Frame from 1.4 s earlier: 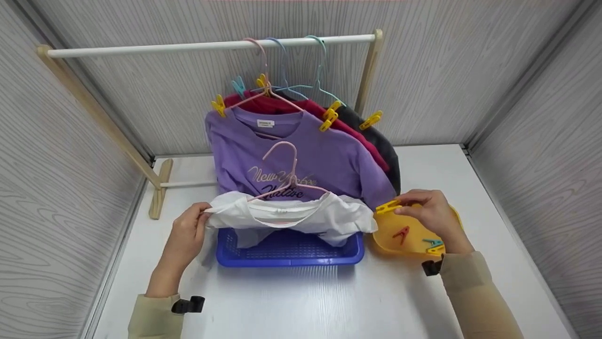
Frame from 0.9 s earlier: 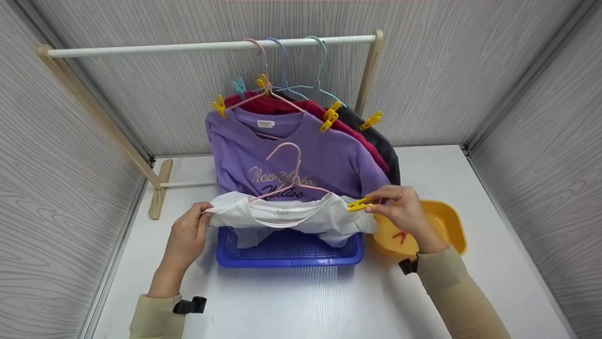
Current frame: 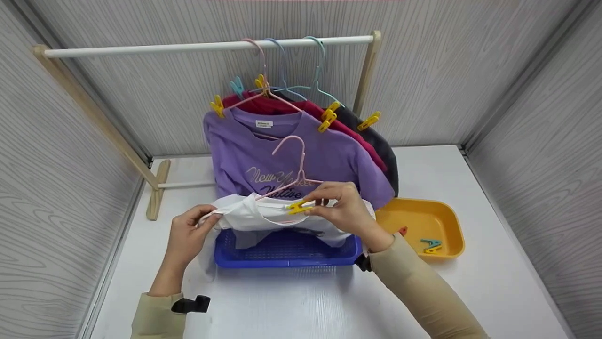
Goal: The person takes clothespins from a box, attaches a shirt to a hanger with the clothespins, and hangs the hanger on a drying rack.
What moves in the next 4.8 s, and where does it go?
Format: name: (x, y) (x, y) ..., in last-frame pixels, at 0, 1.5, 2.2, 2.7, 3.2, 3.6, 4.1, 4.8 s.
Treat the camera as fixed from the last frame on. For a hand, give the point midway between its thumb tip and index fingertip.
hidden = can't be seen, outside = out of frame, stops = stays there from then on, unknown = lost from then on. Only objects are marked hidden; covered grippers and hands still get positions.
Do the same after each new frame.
yellow clothespin: (299, 206) (243, 205) (240, 206) (243, 205) (245, 209) (243, 211) (244, 214) (242, 216)
right hand: (301, 202) (242, 200) (237, 200) (241, 198) (245, 201) (242, 203) (238, 208) (242, 213)

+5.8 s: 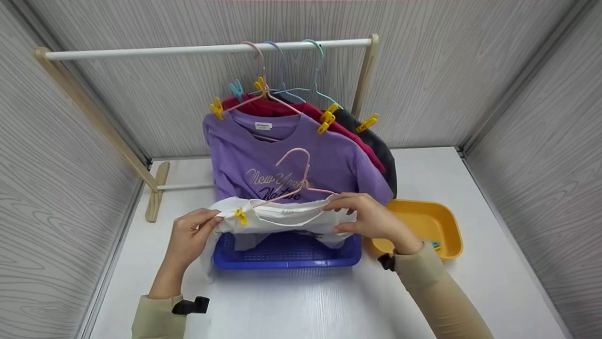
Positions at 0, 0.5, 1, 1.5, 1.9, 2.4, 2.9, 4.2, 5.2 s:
red clothespin: (399, 235) (399, 235) (399, 235) (399, 235) (399, 235) (395, 234) (393, 238) (405, 223) (383, 214)
right hand: (324, 216) (372, 208) (394, 210) (398, 220) (394, 228) (393, 236) (393, 236) (392, 221) (374, 216)

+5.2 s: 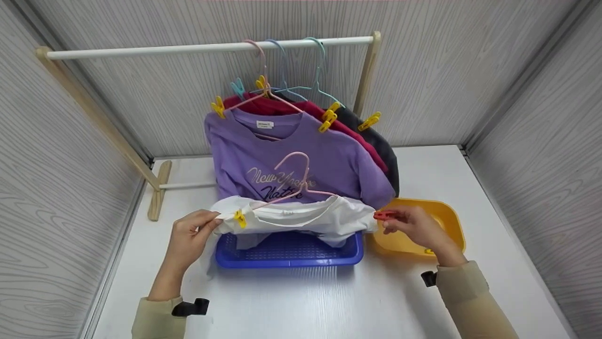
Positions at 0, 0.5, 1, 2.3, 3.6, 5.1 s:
white T-shirt: (294, 221) (294, 221) (294, 221) (293, 221) (282, 220) (278, 192)
pink hanger: (304, 187) (304, 189) (305, 191) (306, 198) (280, 183) (248, 118)
yellow clothespin: (240, 219) (240, 220) (240, 222) (240, 224) (211, 214) (186, 154)
red clothespin: (385, 215) (370, 213) (364, 207) (356, 209) (345, 201) (324, 141)
left hand: (218, 215) (218, 216) (218, 216) (217, 217) (191, 204) (166, 156)
right hand: (376, 216) (363, 213) (357, 206) (349, 209) (355, 207) (345, 153)

